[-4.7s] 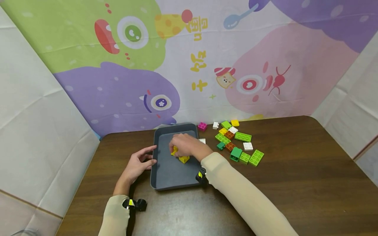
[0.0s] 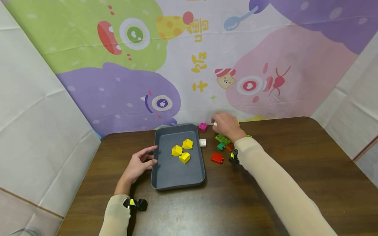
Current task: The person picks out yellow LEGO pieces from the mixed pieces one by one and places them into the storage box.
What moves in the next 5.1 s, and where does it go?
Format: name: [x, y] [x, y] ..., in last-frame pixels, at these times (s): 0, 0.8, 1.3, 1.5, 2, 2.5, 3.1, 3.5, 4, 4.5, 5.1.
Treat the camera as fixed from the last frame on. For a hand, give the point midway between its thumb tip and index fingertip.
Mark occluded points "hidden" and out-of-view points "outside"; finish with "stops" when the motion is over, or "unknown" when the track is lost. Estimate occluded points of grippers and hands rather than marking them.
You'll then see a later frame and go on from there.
right hand: [211, 124] [225, 122] [227, 122] [227, 122] [228, 124] [230, 126] stops

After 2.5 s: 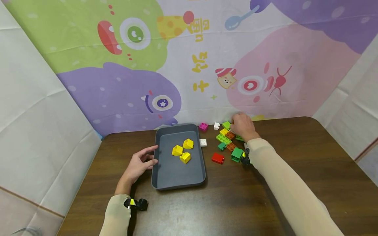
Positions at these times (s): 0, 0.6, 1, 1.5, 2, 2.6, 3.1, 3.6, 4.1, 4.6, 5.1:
flat yellow square LEGO brick: hidden hidden [235, 124] [235, 123] [235, 123] [235, 122] [236, 121] [235, 118] [235, 118] [231, 119] [225, 121]
right hand: [231, 126] [231, 126] [232, 128] [232, 128] [233, 128] [233, 127] [233, 126] [231, 123] [230, 123] [224, 124] [220, 125]

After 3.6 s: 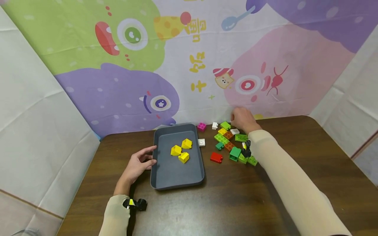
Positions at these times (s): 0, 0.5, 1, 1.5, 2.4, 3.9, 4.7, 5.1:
flat yellow square LEGO brick: [233, 118] [233, 117] [229, 118] [223, 121] [214, 124] [201, 137] [193, 144] [191, 151]
right hand: [229, 123] [228, 122] [222, 124] [218, 125] [209, 129] [197, 142] [189, 148] [188, 157]

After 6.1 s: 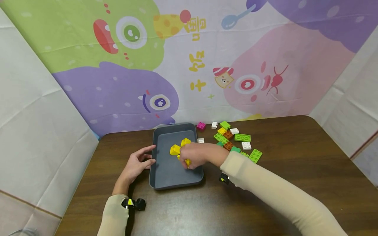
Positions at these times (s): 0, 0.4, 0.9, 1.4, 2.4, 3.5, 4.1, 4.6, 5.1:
right hand: [187, 166] [188, 168] [189, 171] [189, 171] [187, 167] [183, 154] [180, 145] [186, 139] [195, 135]

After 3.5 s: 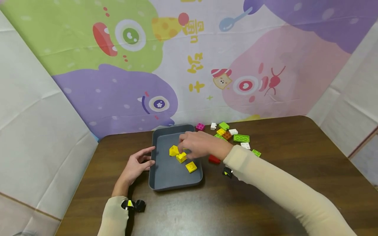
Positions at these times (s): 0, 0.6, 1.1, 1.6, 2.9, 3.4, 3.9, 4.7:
right hand: [182, 155] [179, 146] [185, 140] [194, 136] [212, 128] [214, 132] [215, 133] [215, 135]

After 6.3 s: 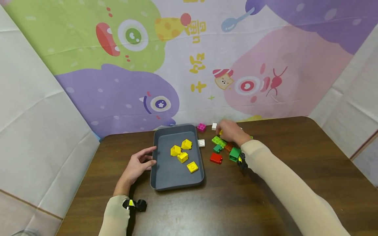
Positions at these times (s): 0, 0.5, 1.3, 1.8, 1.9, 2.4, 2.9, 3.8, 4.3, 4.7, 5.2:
small yellow LEGO brick: [221, 132] [221, 129] [221, 123] [217, 125] [216, 126] [209, 129] [204, 131] [185, 138] [172, 151] [168, 156] [169, 164]
right hand: [216, 135] [216, 133] [216, 127] [213, 129] [212, 129] [206, 132] [201, 134] [182, 141] [170, 153] [166, 158] [168, 167]

